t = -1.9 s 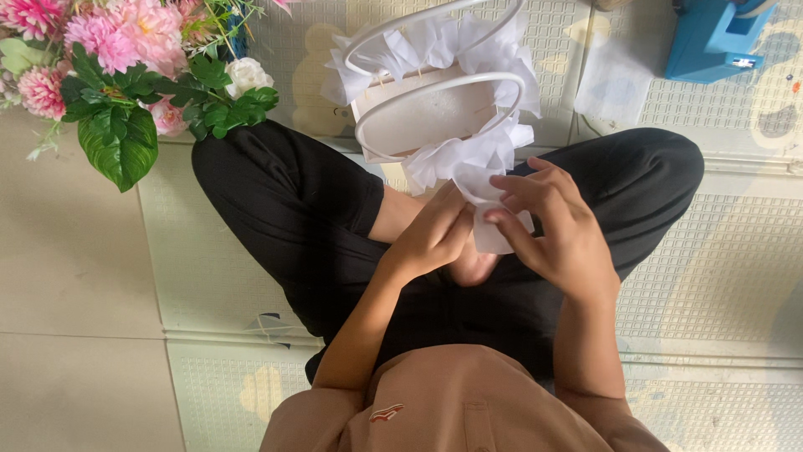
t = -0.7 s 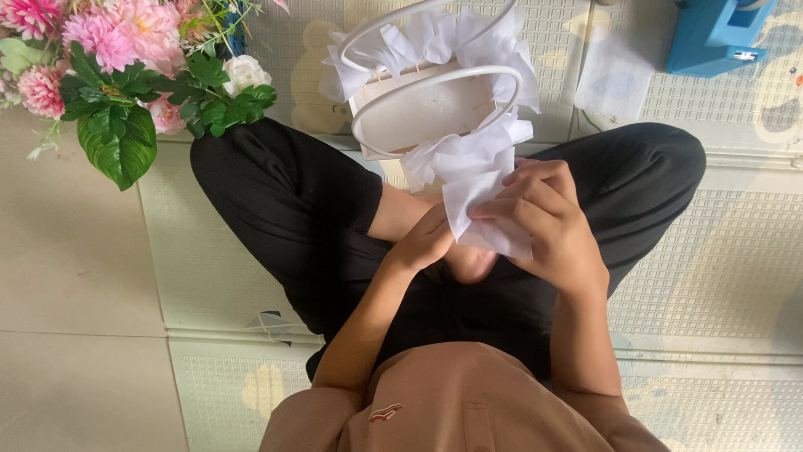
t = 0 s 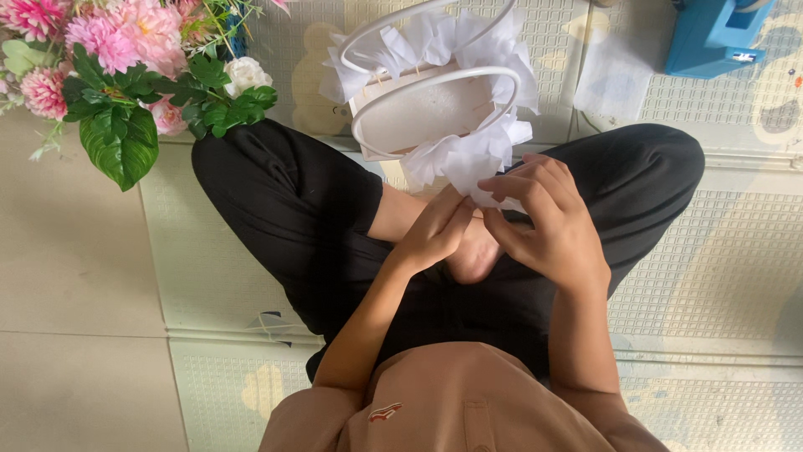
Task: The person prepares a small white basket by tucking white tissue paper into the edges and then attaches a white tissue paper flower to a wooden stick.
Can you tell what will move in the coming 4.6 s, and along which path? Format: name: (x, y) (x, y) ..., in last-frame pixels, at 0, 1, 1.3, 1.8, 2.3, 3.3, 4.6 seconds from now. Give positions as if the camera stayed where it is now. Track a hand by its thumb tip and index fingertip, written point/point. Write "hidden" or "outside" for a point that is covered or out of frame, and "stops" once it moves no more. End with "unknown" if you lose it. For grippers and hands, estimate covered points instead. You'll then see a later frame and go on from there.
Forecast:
white tissue paper flower: (487, 186) (474, 177) (486, 195) (477, 180) (477, 185) (479, 229) (483, 208)
left hand: (476, 198)/(494, 201) (449, 194)/(462, 187) (474, 205)/(482, 215) (470, 212)/(473, 232) (474, 218)/(494, 216) (466, 219)/(486, 225) (456, 213)/(450, 218)
right hand: (483, 200)/(490, 184) (509, 172)/(513, 174) (501, 170)/(506, 163) (480, 201)/(487, 196) (483, 197)/(485, 191) (489, 226)/(493, 219) (484, 217)/(504, 215)

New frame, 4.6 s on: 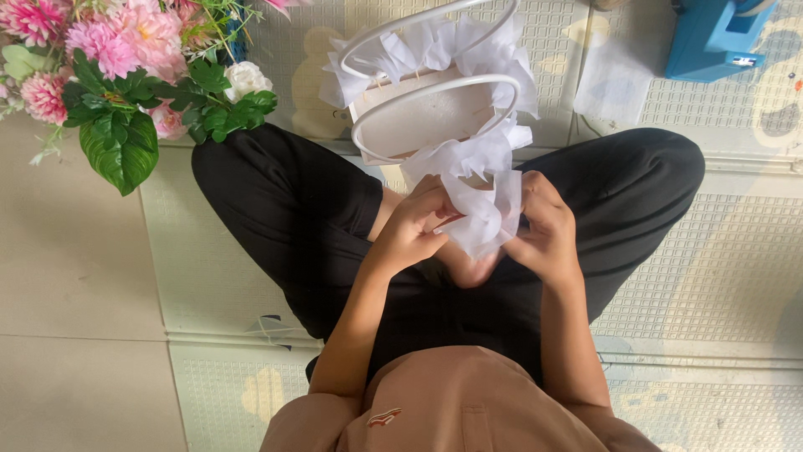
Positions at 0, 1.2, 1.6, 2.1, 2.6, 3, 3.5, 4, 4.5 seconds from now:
white tissue paper flower: (482, 213) (462, 227) (482, 216) (476, 204) (459, 210) (449, 213) (444, 208) stops
left hand: (454, 218)/(449, 224) (457, 218)/(459, 220) (470, 218)/(466, 229) (457, 207)/(451, 216) (447, 234)/(456, 204) (436, 228)/(456, 205) (433, 221)/(451, 207) stops
right hand: (483, 223)/(503, 220) (474, 217)/(481, 217) (477, 229)/(515, 168) (463, 234)/(476, 215) outside outside outside outside outside

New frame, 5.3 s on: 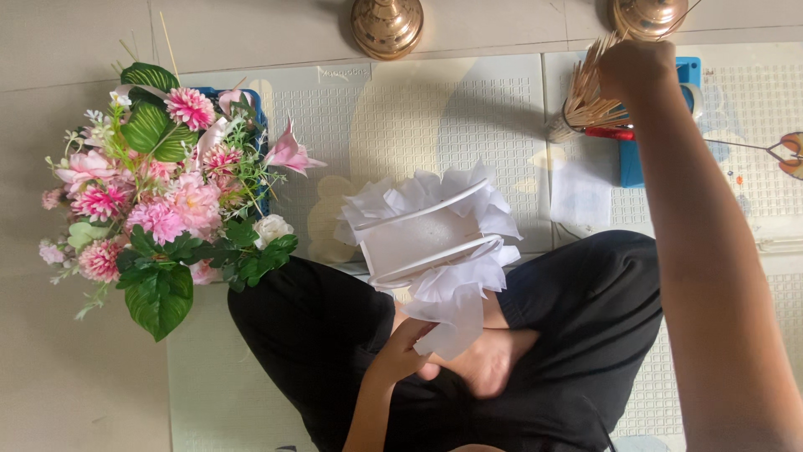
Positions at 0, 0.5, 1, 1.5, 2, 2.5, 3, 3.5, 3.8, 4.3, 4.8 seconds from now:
white tissue paper flower: (449, 321) (437, 299) (476, 280) (479, 285) (479, 286) (482, 296) (483, 313) (494, 335) (458, 309) (479, 374) (485, 365)
thin wooden stick: hidden (649, 200) (606, 331) (575, 356) (588, 364) (527, 343) (531, 356) (534, 366) (502, 359) (507, 416) (512, 407)
left hand: (437, 340)/(453, 329) (453, 316)/(459, 327) (499, 300)/(505, 320) (498, 306)/(510, 314) (499, 308)/(516, 308) (517, 303)/(502, 296) (510, 305)/(497, 296) (497, 298)/(486, 290) (504, 307)/(491, 297) (516, 362)/(504, 346) (521, 361)/(510, 343)
right hand: (613, 86)/(617, 83) (709, 190)/(733, 184) (684, 307)/(678, 293) (602, 338)/(619, 325) (608, 349)/(642, 334) (526, 345)/(541, 338) (520, 349)/(546, 341) (513, 358)/(526, 340) (531, 347)/(527, 337) (714, 208)/(711, 210) (706, 154)/(702, 157)

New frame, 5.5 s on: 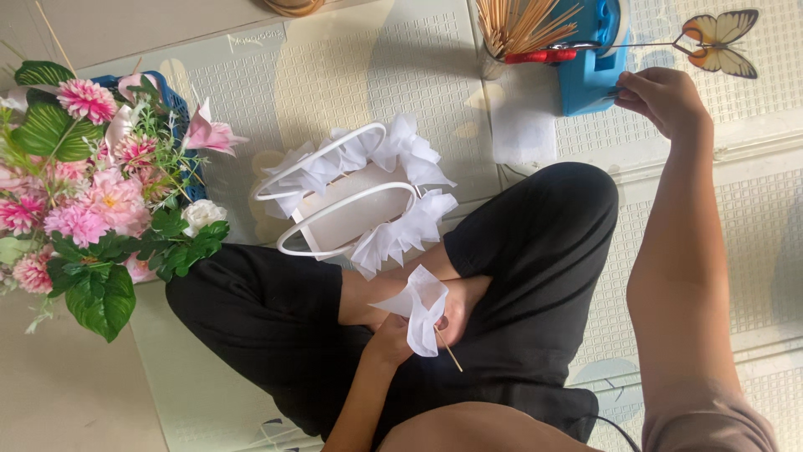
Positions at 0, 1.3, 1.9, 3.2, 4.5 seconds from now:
white tissue paper flower: (418, 308) (416, 308) (416, 310) (418, 312) (398, 289)
thin wooden stick: (445, 344) (443, 345) (444, 348) (443, 352) (430, 333)
left hand: (447, 299)/(438, 282) (441, 303)/(434, 282) (447, 308)/(440, 285) (439, 317)/(433, 289) (420, 308)/(416, 277)
right hand: (621, 77)/(622, 86) (621, 99)/(626, 117) (611, 98)/(613, 115) (616, 99)/(615, 120) (638, 130)/(629, 148)

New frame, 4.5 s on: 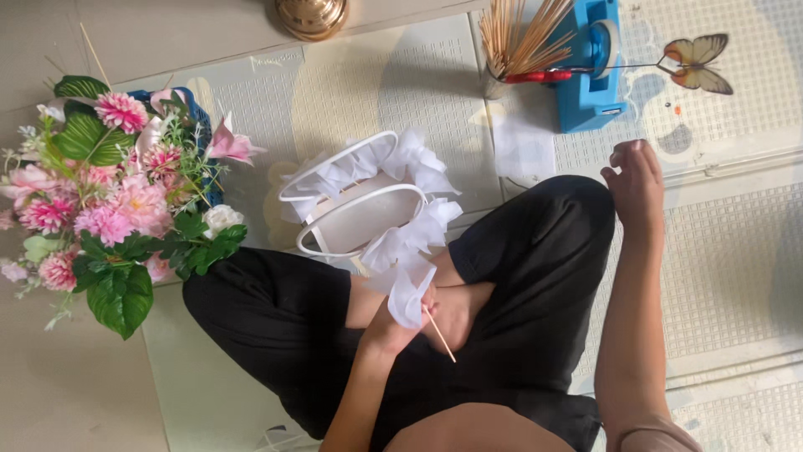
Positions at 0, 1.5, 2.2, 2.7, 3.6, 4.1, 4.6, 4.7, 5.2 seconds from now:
white tissue paper flower: (406, 289) (480, 243) (482, 239) (492, 239) (509, 291) (507, 305) (409, 241) (412, 240) (416, 246)
thin wooden stick: (437, 330) (492, 312) (491, 301) (478, 283) hidden hidden (443, 273) (445, 267) (444, 263)
piece of clear tape: hidden hidden hidden hidden (495, 256) (489, 263) (467, 241) (462, 235) hidden
left hand: (428, 306)/(423, 278) (488, 267)/(504, 259) (489, 260)/(501, 251) (484, 261)/(491, 254) (470, 277)/(483, 277) (454, 288)/(477, 293) (436, 250)/(431, 247) (443, 250)/(437, 246) (448, 251)/(442, 246)
right hand: (629, 145)/(621, 162) (497, 290)/(521, 299) (498, 264)/(530, 275) (519, 261)/(541, 265) (514, 259)/(490, 252) (516, 238)/(496, 245) (512, 257)/(500, 250) (460, 289)/(457, 270) (449, 279)/(451, 255)

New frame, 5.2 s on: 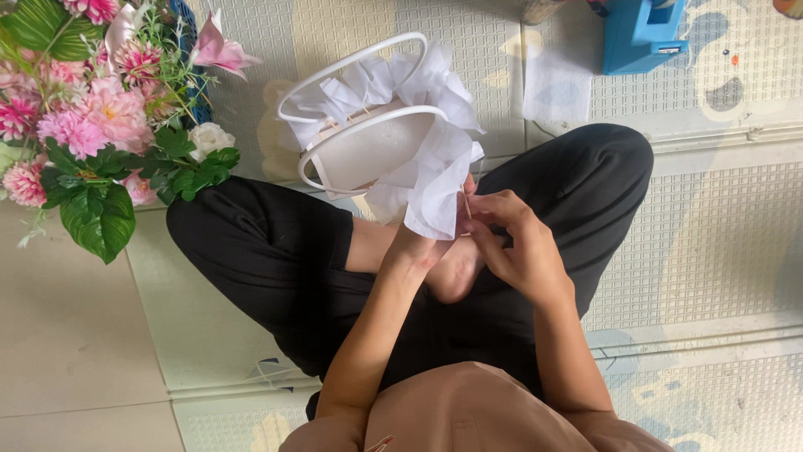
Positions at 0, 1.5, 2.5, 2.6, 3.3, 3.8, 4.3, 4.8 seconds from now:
white tissue paper flower: (437, 183) (441, 209) (435, 208) (435, 211) (452, 204) (445, 197) (452, 181) (464, 170)
thin wooden stick: (467, 206) (476, 229) (474, 232) hidden hidden hidden hidden hidden
left hand: (473, 192)/(465, 186) (441, 193)/(437, 183) (445, 194)/(443, 183) (443, 192)/(441, 181) (446, 206)/(446, 193) (460, 211)/(461, 197) (456, 211)/(457, 198) (456, 197)/(447, 203)
right hand: (472, 224)/(479, 197) (483, 236)/(488, 212) (486, 223)/(466, 227) (481, 219)/(465, 217) (487, 222)/(477, 215) (479, 213)/(475, 207) (478, 206)/(475, 200) (468, 209)/(462, 201)

